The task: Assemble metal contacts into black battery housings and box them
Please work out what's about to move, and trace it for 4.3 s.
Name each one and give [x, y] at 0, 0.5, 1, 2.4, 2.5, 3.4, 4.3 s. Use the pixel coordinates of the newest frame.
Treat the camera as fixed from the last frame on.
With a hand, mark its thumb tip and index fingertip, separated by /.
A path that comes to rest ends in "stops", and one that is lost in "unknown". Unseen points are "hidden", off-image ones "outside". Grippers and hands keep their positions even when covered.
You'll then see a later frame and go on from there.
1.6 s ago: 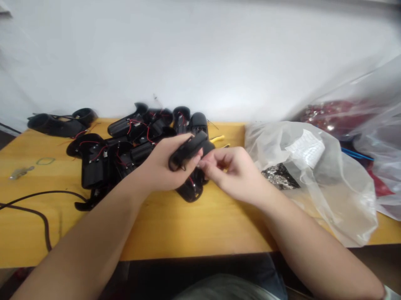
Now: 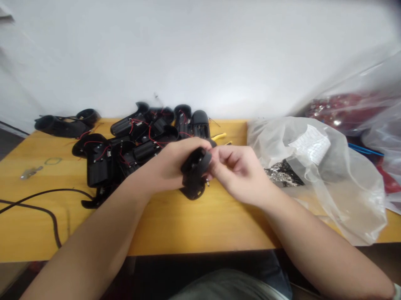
black battery housing: [196, 168] [202, 171] [207, 176] [205, 163] [209, 163] [213, 171] [200, 179]
left hand: [211, 174]/[211, 160] [203, 167]/[209, 156] [200, 168]/[209, 157] [198, 163]/[204, 153] [197, 165]/[204, 153] [197, 170]/[207, 157] [210, 169]/[210, 158]
right hand: [200, 166]/[212, 176] [208, 162]/[211, 176] [209, 166]/[208, 174] [210, 164]/[206, 171] [212, 167]/[208, 174] [214, 171]/[213, 178] [205, 166]/[205, 179]

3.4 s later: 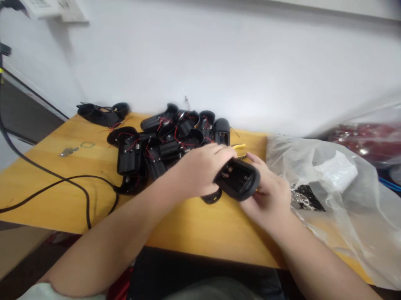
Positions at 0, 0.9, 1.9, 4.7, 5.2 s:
black battery housing: [238, 178] [230, 184] [215, 175] hidden outside
left hand: [220, 174]/[232, 164] [237, 176]/[240, 166] [250, 182]/[246, 165] unknown
right hand: [240, 179]/[239, 186] [240, 173]/[238, 186] [233, 164]/[224, 186] [287, 164]/[286, 166] [294, 172]/[293, 177]

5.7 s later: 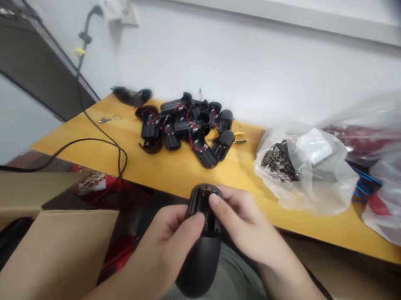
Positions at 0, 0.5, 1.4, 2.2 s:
black battery housing: [200, 240] [267, 229] outside outside
left hand: [209, 212]/[199, 239] [255, 252]/[267, 249] [252, 240]/[241, 247] [256, 247]/[244, 254]
right hand: [210, 197]/[207, 209] [260, 247]/[266, 228] outside outside

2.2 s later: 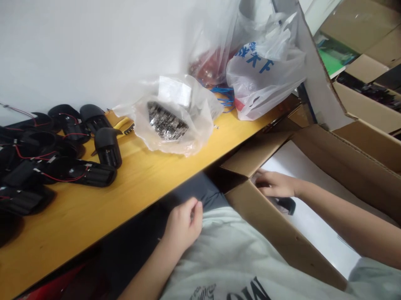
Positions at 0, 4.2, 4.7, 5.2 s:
black battery housing: [88, 173] outside outside [51, 233]
right hand: [257, 192]/[261, 192] outside/[75, 273] outside/[50, 295] [59, 223]/[39, 209]

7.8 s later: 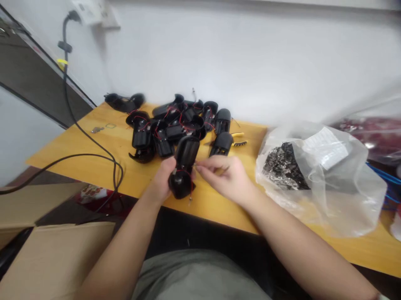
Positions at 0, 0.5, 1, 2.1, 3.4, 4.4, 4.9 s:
black battery housing: [184, 167] [187, 169] [194, 177] [193, 182] [199, 185] [199, 184] [202, 190]
left hand: [172, 155]/[194, 162] [177, 186]/[192, 157] [191, 196]/[199, 161] [188, 200]/[200, 166] [197, 205]/[202, 168] [197, 207]/[201, 168] [201, 208]/[203, 169]
right hand: [199, 169]/[194, 175] [198, 172]/[204, 183] [201, 180]/[207, 186] [202, 184]/[208, 196] [204, 184]/[211, 196] [206, 186]/[212, 196] [194, 191]/[206, 197]

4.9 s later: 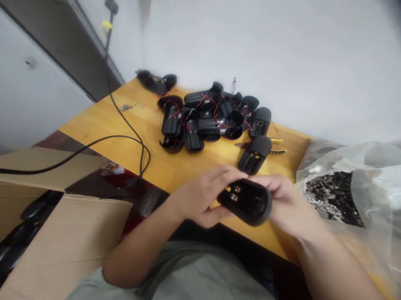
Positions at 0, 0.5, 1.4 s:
black battery housing: [245, 201] [235, 197] [226, 169]
left hand: [240, 220]/[251, 177] [235, 227]/[248, 177] [234, 185]/[216, 159]
right hand: [235, 199]/[247, 208] [239, 198]/[244, 198] [240, 172]/[249, 183]

